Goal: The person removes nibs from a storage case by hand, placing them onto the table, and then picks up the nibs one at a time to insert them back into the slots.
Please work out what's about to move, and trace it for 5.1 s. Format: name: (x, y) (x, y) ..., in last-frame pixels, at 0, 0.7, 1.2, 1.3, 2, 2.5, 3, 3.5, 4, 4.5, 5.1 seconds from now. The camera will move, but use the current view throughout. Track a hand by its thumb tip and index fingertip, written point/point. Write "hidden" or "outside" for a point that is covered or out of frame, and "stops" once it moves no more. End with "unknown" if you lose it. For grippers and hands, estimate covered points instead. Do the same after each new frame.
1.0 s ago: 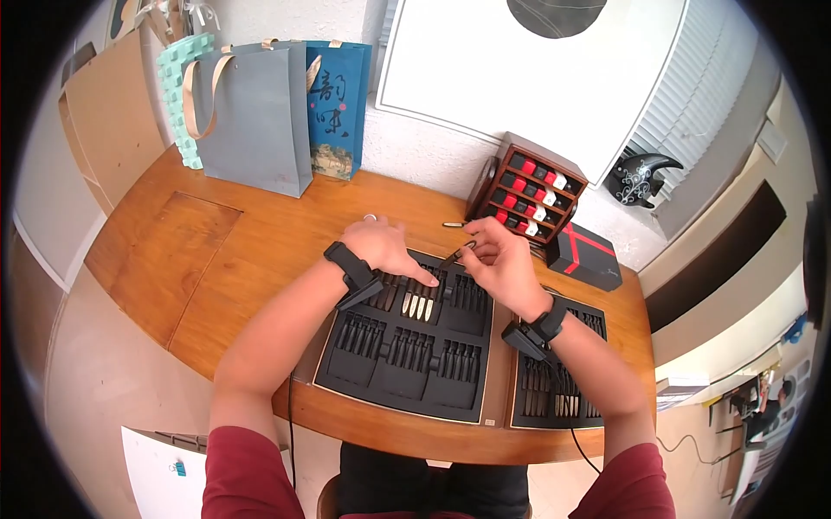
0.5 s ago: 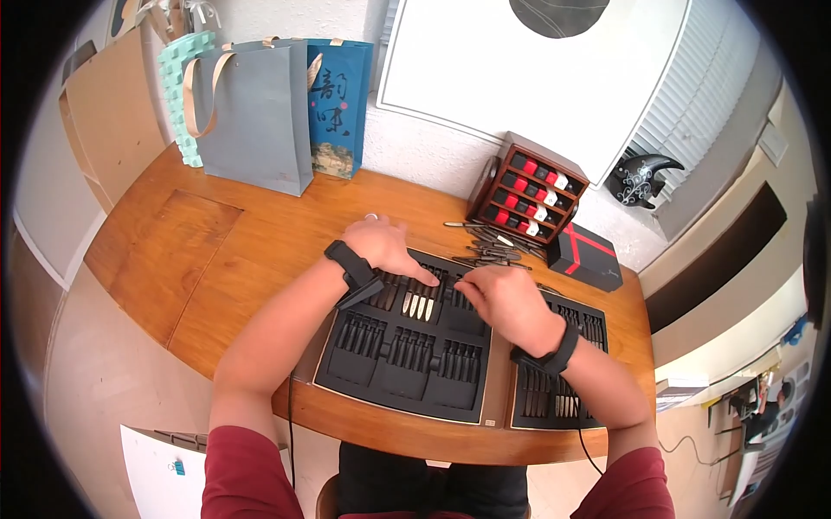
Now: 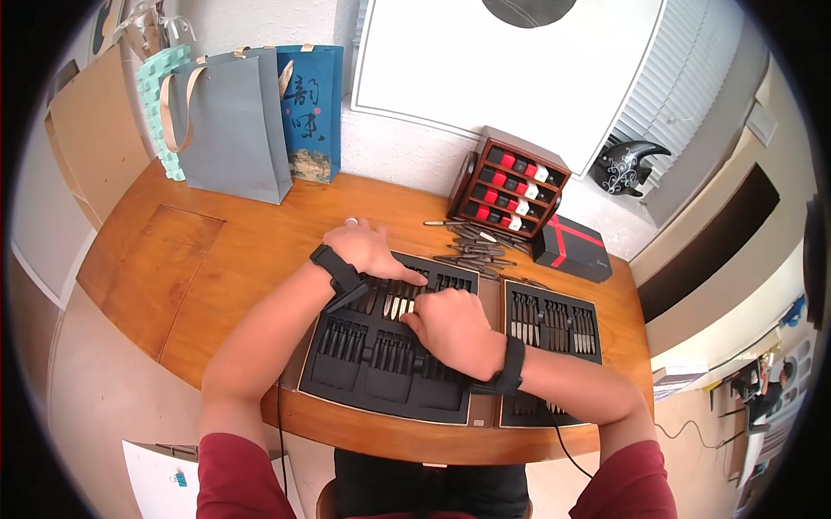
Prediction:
dark brown nib: hidden (444, 257) (438, 251) (440, 250) (470, 254) (464, 264) (454, 284) (443, 300) (439, 305) stops
left hand: (421, 286)/(368, 237) (421, 288)/(371, 243) (425, 289)/(382, 242) (424, 290)/(381, 242) (405, 295)/(381, 247) (410, 287)/(382, 248) (437, 280)/(398, 260) (441, 282)/(406, 254) (442, 282)/(404, 256) (442, 283)/(402, 258) (436, 295)/(404, 260)
right hand: (406, 318)/(424, 321) (461, 258)/(457, 252) (449, 258)/(448, 252) (446, 256)/(448, 251) (474, 244)/(474, 234) (462, 268)/(466, 262) (458, 286)/(464, 291) (433, 314)/(440, 317) (438, 319)/(451, 322) (436, 321)/(449, 323) (436, 309)/(455, 315)

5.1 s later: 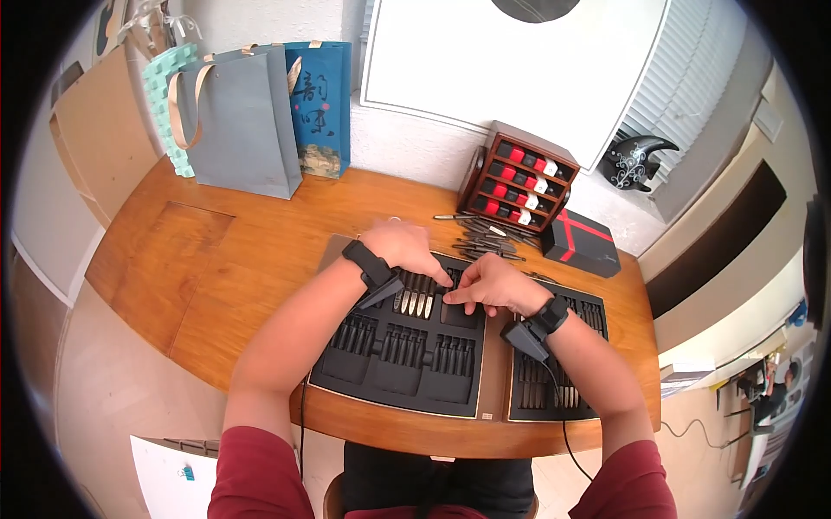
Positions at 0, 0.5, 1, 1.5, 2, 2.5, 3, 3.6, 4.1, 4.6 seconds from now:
dark brown nib: hidden hidden hidden (473, 233) (491, 252) (472, 276) (453, 302) stops
right hand: (446, 303)/(465, 308) (452, 301)/(474, 302) (483, 254)/(481, 241) (478, 242)/(482, 241) (487, 257)/(481, 258) (455, 312)/(457, 294) (444, 343)/(459, 315) (499, 256)/(497, 246) (486, 264)/(489, 257) (494, 261)/(497, 253)

